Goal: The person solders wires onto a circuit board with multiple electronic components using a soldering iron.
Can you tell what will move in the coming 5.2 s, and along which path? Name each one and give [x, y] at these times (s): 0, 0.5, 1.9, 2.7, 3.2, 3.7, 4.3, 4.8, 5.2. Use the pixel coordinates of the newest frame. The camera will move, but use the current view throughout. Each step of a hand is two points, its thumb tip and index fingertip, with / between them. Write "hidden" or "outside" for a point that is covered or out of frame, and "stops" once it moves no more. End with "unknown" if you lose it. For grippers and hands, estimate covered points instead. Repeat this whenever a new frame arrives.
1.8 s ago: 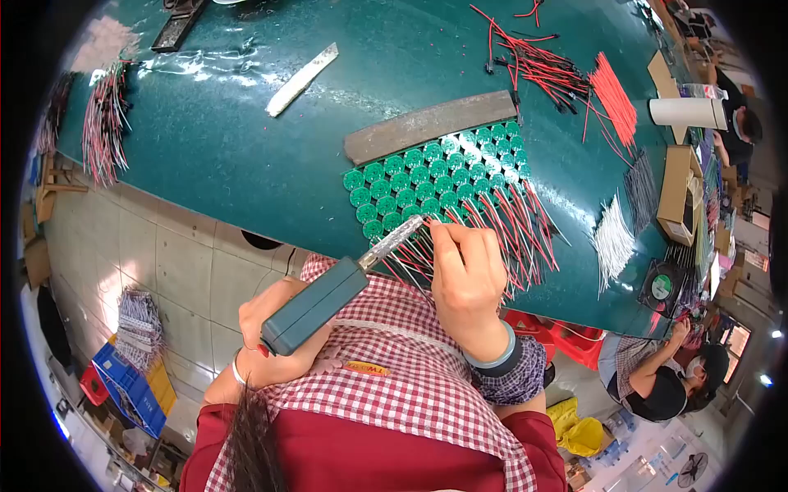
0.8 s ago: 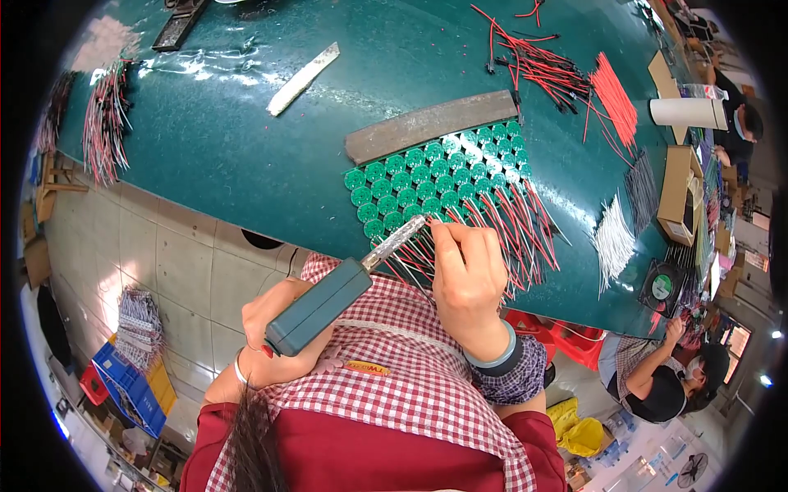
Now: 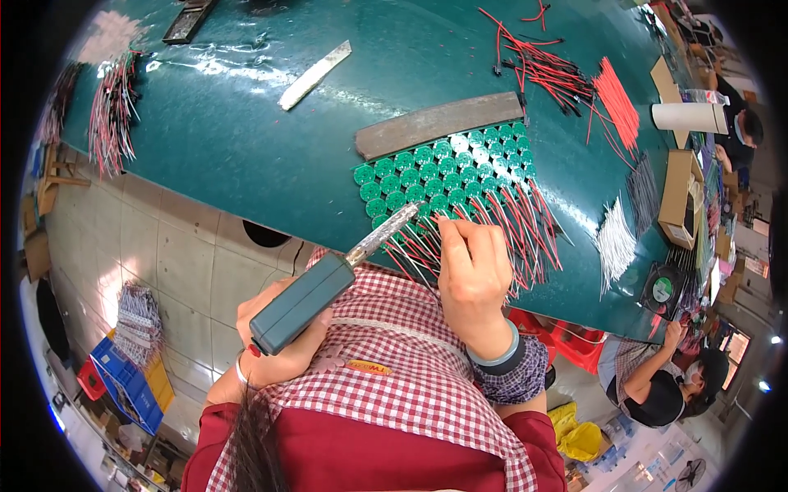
soldering iron with dark teal handle: [324, 284] [324, 291] [313, 298] [320, 301] [310, 303] [301, 308] [303, 312] [286, 307] [284, 292]
left hand: [323, 315]/[320, 293] [319, 317]/[314, 293] [311, 323]/[305, 303] [313, 325]/[307, 307] [308, 330]/[301, 310] [301, 333]/[293, 313] [303, 336]/[295, 319] [297, 334]/[288, 312] [296, 321]/[283, 302]
right hand: [447, 243]/[447, 219] [432, 240]/[431, 228] [423, 256]/[422, 234] unknown

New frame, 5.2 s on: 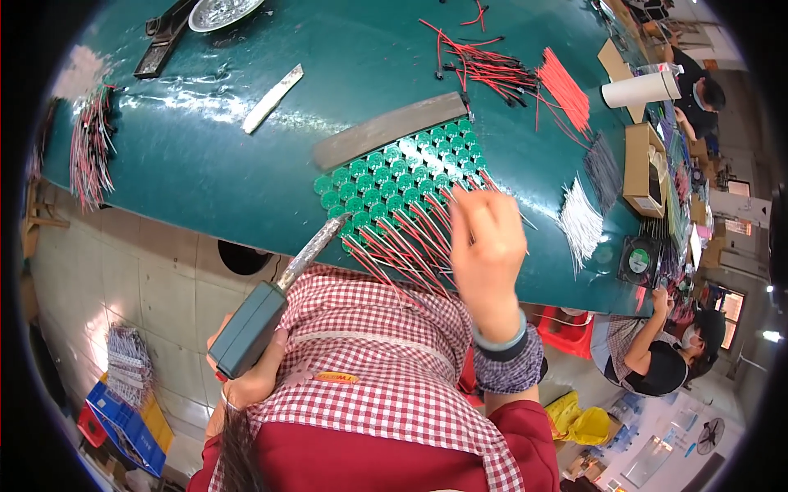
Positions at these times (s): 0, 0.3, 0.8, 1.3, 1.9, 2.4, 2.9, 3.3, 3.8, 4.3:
soldering iron with dark teal handle: [265, 307] [272, 300] [278, 274] [289, 246] [269, 243] [264, 229] [240, 224] [261, 214] [288, 222] [310, 244]
red and black connector wire: hidden hidden outside outside outside outside [475, 2] [491, 17] [502, 134] [512, 149]
red and black connector wire: [473, 20] [473, 20] [473, 20] [473, 20] [463, 24] [470, 60] hidden hidden hidden hidden
left hand: [279, 334]/[265, 317] [285, 328]/[274, 309] [290, 304]/[279, 289] [305, 277]/[288, 250] [288, 273]/[262, 247] [279, 257]/[260, 231] [264, 259]/[258, 239] [274, 251]/[262, 224] [300, 265]/[283, 230] [329, 275]/[315, 236]
right hand: [458, 204]/[461, 194] [461, 193]/[464, 186] [566, 111]/[568, 109] [516, 96]/[507, 71] [473, 32]/[472, 28] [482, 73]/[478, 68] [432, 0]/outside [496, 44]/[498, 34] [492, 152]/[503, 144] [500, 166]/[509, 163]

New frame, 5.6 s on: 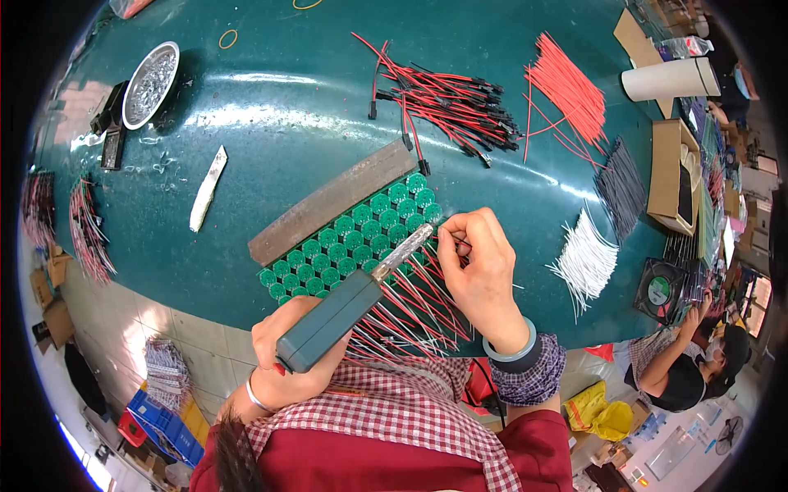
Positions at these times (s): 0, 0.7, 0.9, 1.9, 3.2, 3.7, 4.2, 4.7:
soldering iron with dark teal handle: [348, 303] [343, 304] [342, 303] [350, 304] [305, 291] [307, 296] [325, 307] [335, 312]
red and black connector wire: hidden hidden hidden hidden [466, 176] [462, 179] [444, 242] [439, 243]
left hand: [343, 332]/[335, 314] [342, 331]/[330, 315] [340, 328]/[328, 310] [342, 334]/[336, 315] [315, 323]/[301, 297] [317, 328]/[303, 301] [327, 334]/[312, 315] [334, 338]/[319, 319]

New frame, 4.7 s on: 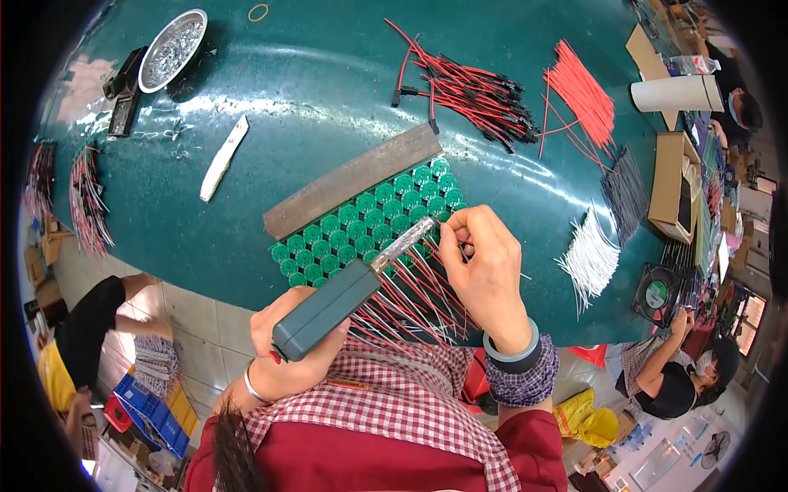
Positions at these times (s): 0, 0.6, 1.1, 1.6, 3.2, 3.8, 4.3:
soldering iron with dark teal handle: [347, 293] [336, 296] [342, 290] [351, 290] [329, 291] [324, 282] [328, 283]
red and black connector wire: [453, 231] [454, 234] [455, 232] [454, 232] [453, 232] [470, 241] [470, 241]
red and black connector wire: hidden hidden hidden hidden hidden [510, 148] [507, 178]
right hand: [447, 229]/[459, 231] [448, 229]/[459, 231] [450, 230]/[456, 227] [447, 226]/[457, 225] [447, 226]/[456, 223] [511, 158]/[520, 152] [505, 183]/[515, 173]

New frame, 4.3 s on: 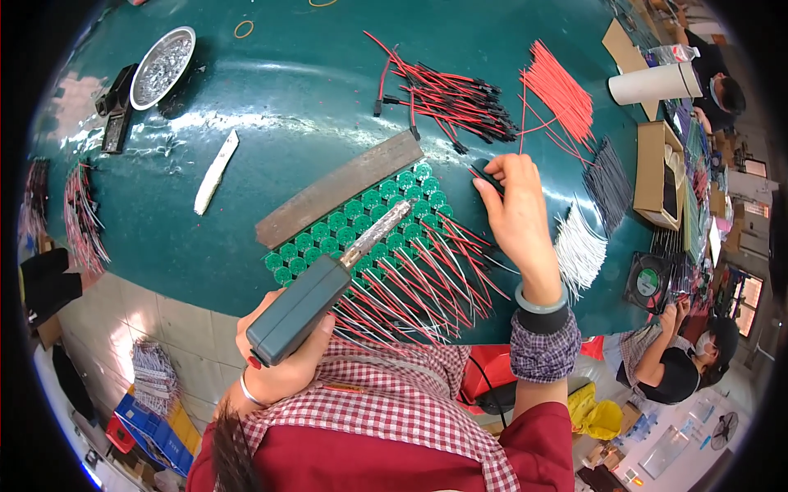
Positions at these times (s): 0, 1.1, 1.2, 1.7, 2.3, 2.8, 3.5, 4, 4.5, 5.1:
soldering iron with dark teal handle: [320, 289] [328, 305] [329, 305] [331, 305] [329, 309] [315, 313] [331, 308] [316, 310] [312, 304] [310, 300]
red and black connector wire: [488, 178] [414, 237] [414, 237] [414, 233] [413, 233] [414, 233] [414, 233] [414, 233] [438, 243] hidden
left hand: [326, 321]/[316, 294] [325, 334]/[315, 314] [324, 335]/[314, 315] [328, 332]/[317, 315] [326, 335]/[315, 322] [321, 336]/[312, 323] [326, 335]/[317, 317] [321, 335]/[310, 320] [319, 333]/[310, 314] [318, 332]/[311, 309]
right hand: [486, 184]/[494, 173] [424, 247]/[420, 236] [424, 247]/[419, 235] [424, 245]/[419, 233] [425, 242]/[420, 234] [424, 246]/[419, 234] [425, 246]/[420, 234] [424, 243]/[420, 232] [456, 184]/[455, 174] [473, 174]/[483, 165]

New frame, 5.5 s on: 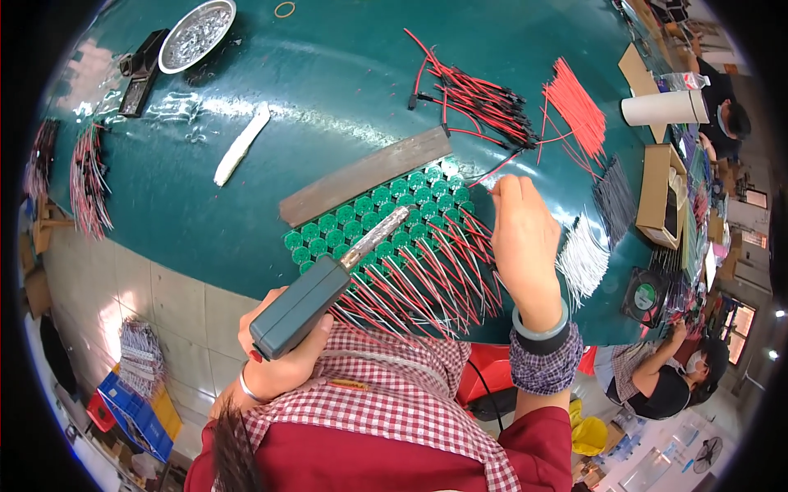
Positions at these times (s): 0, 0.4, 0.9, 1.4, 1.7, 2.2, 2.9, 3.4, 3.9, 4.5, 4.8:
soldering iron with dark teal handle: [320, 289] [319, 290] [328, 299] [335, 302] [329, 305] [331, 304] [327, 308] [319, 301] [313, 300] [319, 309] [322, 312]
red and black connector wire: [491, 192] [443, 228] [421, 234] [421, 233] [421, 233] [422, 233] [420, 233] [442, 251] hidden hidden hidden
red and black connector wire: [496, 169] [496, 169] [496, 169] [496, 169] [496, 169] [496, 169] [496, 169] [496, 169] [471, 185] [405, 242] [404, 241]
left hand: [324, 321]/[317, 296] [321, 323]/[316, 301] [326, 325]/[317, 306] [328, 329]/[323, 311] [324, 328]/[319, 312] [324, 330]/[319, 311] [325, 332]/[317, 317] [322, 329]/[314, 310] [318, 328]/[309, 308] [317, 334]/[307, 315] [319, 336]/[312, 318]
right hand: [505, 209]/[505, 197] [459, 238]/[457, 228] [432, 251]/[428, 231] [433, 252]/[427, 230] [432, 254]/[428, 230] [430, 245]/[429, 232] [430, 247]/[428, 231] [467, 220]/[464, 208] [478, 196]/[477, 189] [417, 249]/[410, 240] [417, 252]/[412, 238]

